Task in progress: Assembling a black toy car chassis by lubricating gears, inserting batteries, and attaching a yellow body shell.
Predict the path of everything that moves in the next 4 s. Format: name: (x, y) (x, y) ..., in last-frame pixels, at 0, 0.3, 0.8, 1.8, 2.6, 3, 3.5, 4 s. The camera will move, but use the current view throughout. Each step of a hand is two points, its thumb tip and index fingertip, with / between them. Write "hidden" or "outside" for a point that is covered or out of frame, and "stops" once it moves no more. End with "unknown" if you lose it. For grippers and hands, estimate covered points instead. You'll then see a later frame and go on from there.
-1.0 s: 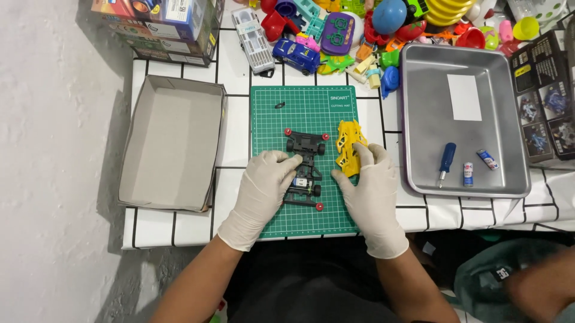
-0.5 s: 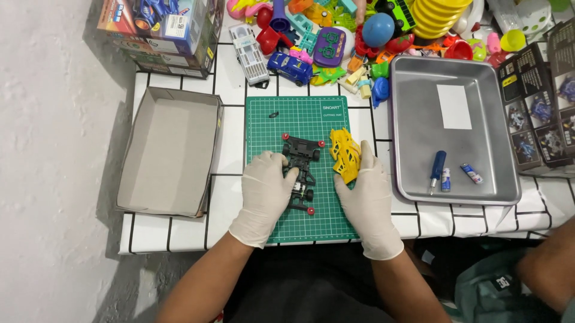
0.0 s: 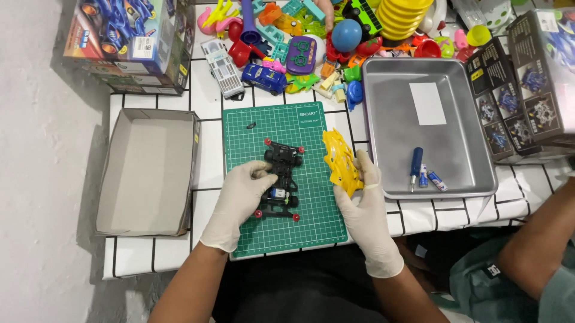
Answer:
black toy car chassis: (281, 179) (282, 178) (281, 172) (289, 190) (281, 164) (279, 167) (252, 158) (191, 157)
yellow car body shell: (341, 162) (339, 168) (316, 182) (302, 190) (282, 159) (280, 160) (253, 151) (190, 151)
left hand: (280, 179)/(274, 168) (278, 178)/(274, 165) (275, 176)/(285, 162) (289, 195)/(301, 169) (273, 150)/(289, 142) (270, 151)/(286, 145) (254, 147)/(262, 136) (187, 137)/(191, 130)
right hand: (337, 190)/(363, 152) (335, 195)/(356, 160) (320, 212)/(329, 173) (308, 221)/(314, 188) (308, 196)/(297, 167) (306, 183)/(293, 171) (283, 185)/(270, 157) (254, 127)/(248, 121)

